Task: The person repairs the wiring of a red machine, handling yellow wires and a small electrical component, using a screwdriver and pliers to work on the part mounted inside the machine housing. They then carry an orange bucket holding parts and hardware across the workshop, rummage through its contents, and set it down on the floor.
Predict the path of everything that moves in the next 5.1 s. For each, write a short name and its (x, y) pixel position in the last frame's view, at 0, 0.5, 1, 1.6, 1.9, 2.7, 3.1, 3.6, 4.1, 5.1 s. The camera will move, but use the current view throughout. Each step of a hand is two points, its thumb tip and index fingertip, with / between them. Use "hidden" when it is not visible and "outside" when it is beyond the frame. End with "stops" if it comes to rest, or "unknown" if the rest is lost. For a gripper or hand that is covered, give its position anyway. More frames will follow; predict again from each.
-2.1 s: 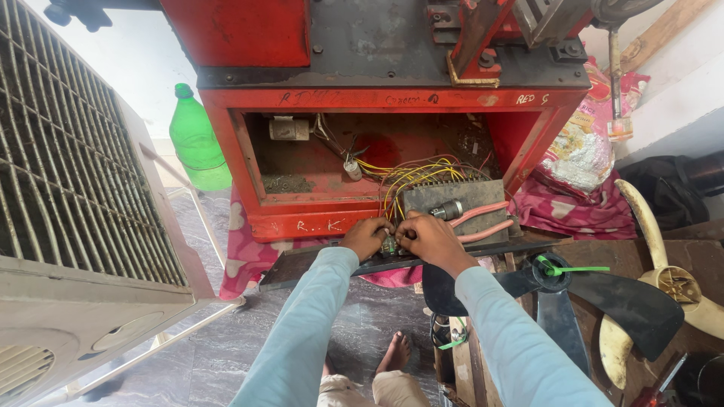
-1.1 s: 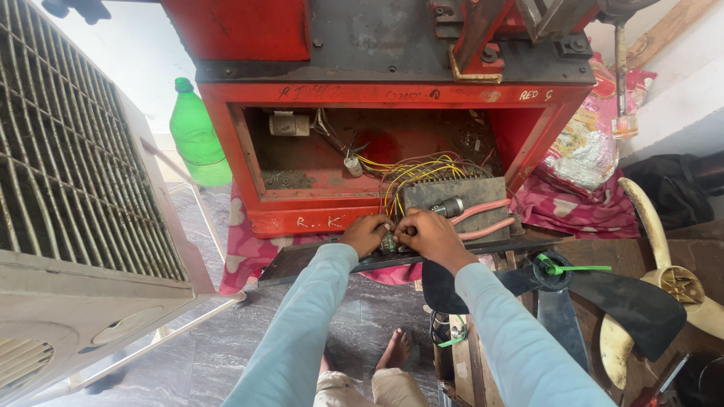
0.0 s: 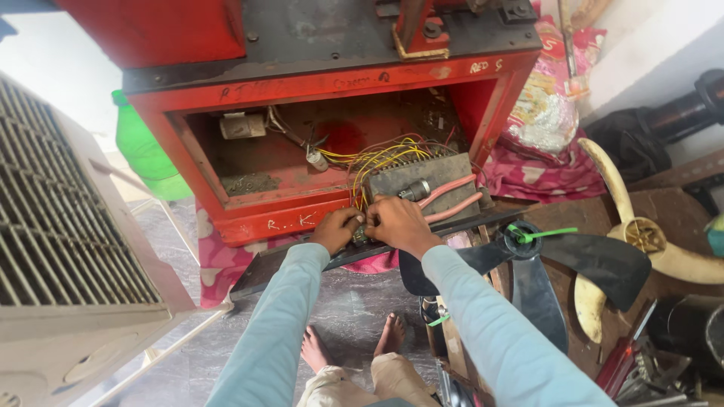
left hand: (360, 221)/(361, 218) (365, 217)/(366, 217) (370, 216)/(371, 214) (378, 234)/(374, 217) (378, 236)/(374, 216) (379, 234)/(375, 216) (379, 234)/(374, 215) (378, 233)/(372, 217) (378, 232)/(372, 214) (361, 212)/(361, 195)
right hand: (369, 231)/(376, 226) (374, 223)/(380, 219) (378, 224)/(381, 219) (380, 220)/(384, 215) (379, 221)/(384, 214) (381, 218)/(385, 213) (380, 219)/(384, 215) (380, 220)/(383, 214) (379, 220)/(382, 214) (384, 220)/(376, 214)

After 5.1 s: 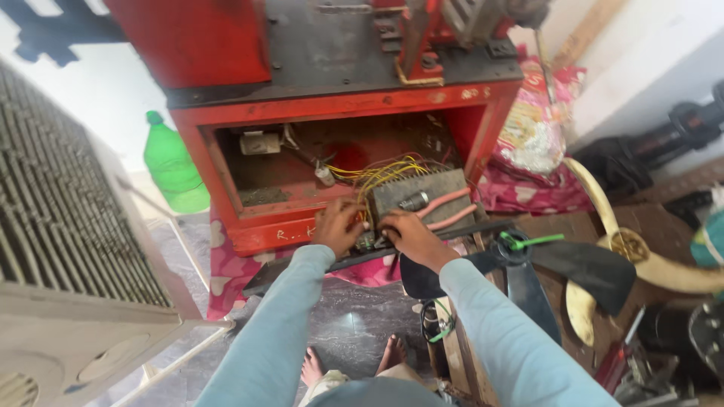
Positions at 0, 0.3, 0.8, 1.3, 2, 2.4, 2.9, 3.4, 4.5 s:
left hand: (364, 227)/(365, 212) (355, 232)/(360, 227) (368, 243)/(366, 233) (370, 251)/(375, 236) (360, 245)/(368, 230) (361, 245)/(364, 230) (361, 238)/(365, 226) (319, 196)/(312, 175) outside
right hand: (386, 234)/(379, 228) (391, 233)/(387, 228) (382, 229)/(396, 241) (385, 235)/(395, 239) (381, 233)/(390, 236) (379, 231)/(389, 236) (381, 232)/(389, 234) (346, 206)/(353, 188) outside

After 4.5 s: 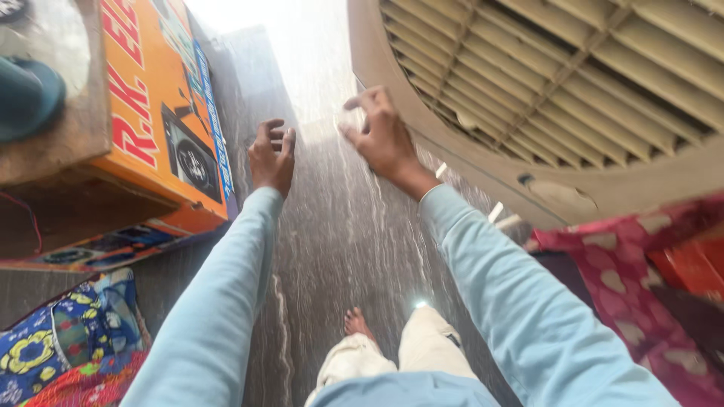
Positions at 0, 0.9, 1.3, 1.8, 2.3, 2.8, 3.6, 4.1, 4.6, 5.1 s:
left hand: (291, 130)/(281, 124) outside outside outside outside outside outside outside outside outside
right hand: (341, 128)/(347, 110) outside outside outside outside outside outside outside outside outside

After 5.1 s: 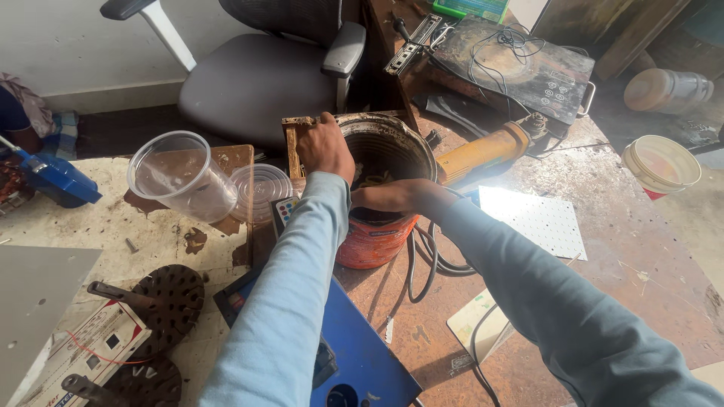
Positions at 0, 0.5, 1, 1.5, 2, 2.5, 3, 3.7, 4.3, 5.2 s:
orange bucket of parts: (376, 187) (378, 194) (378, 215) (378, 219) (379, 214) (378, 221) (372, 217) (381, 182) outside hidden
left hand: (327, 134)/(323, 126) (365, 143)/(362, 105) (377, 203)/(364, 194) (330, 167)/(329, 159) (340, 155)/(338, 148) (341, 143)/(351, 151) (332, 148)/(342, 154) (338, 102)/(351, 108) outside unknown
right hand: (346, 208)/(354, 193) (350, 229)/(360, 221) (349, 254)/(370, 239) (399, 207)/(408, 193) (426, 179)/(421, 167) (441, 167)/(423, 157) (448, 154)/(416, 155) (508, 98)/(435, 104) unknown

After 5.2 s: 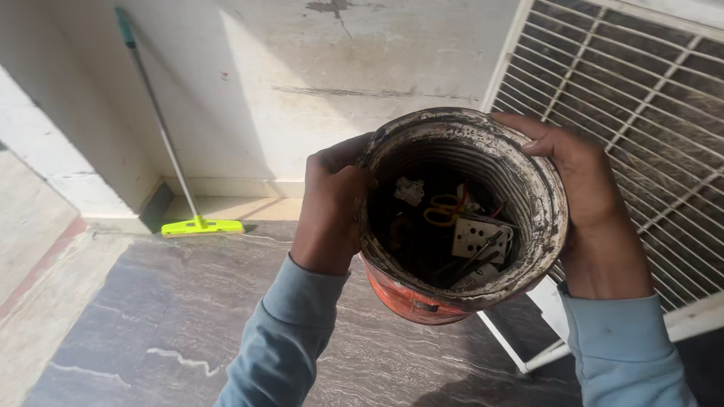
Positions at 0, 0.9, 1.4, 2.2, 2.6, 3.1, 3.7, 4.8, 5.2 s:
orange bucket of parts: (458, 215) outside outside outside outside outside outside stops
left hand: (370, 183)/(390, 144) outside outside outside (710, 356)/(712, 347) outside outside (721, 353)/(723, 354) (713, 358)/(712, 356)
right hand: (530, 142)/(487, 124) outside outside outside outside outside outside outside outside

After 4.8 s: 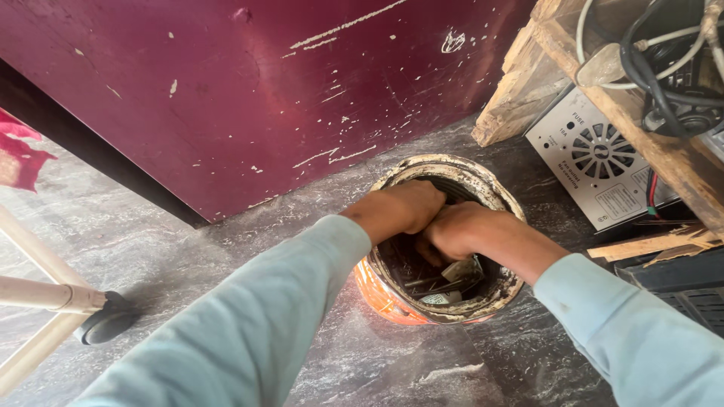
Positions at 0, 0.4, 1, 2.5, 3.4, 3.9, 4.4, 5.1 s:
left hand: (422, 219)/(429, 216) (414, 234)/(418, 226) (418, 224)/(419, 213) (426, 220)/(430, 191) (429, 248)/(426, 206) (434, 226)/(420, 187) (440, 202)/(436, 195) (419, 197)/(425, 185)
right hand: (453, 248)/(436, 256) (459, 235)/(446, 234) (477, 232)/(453, 213) (456, 215)/(443, 191) (434, 242)/(435, 190) (433, 231)/(435, 201) (448, 212)/(438, 188) (446, 215)/(431, 196)

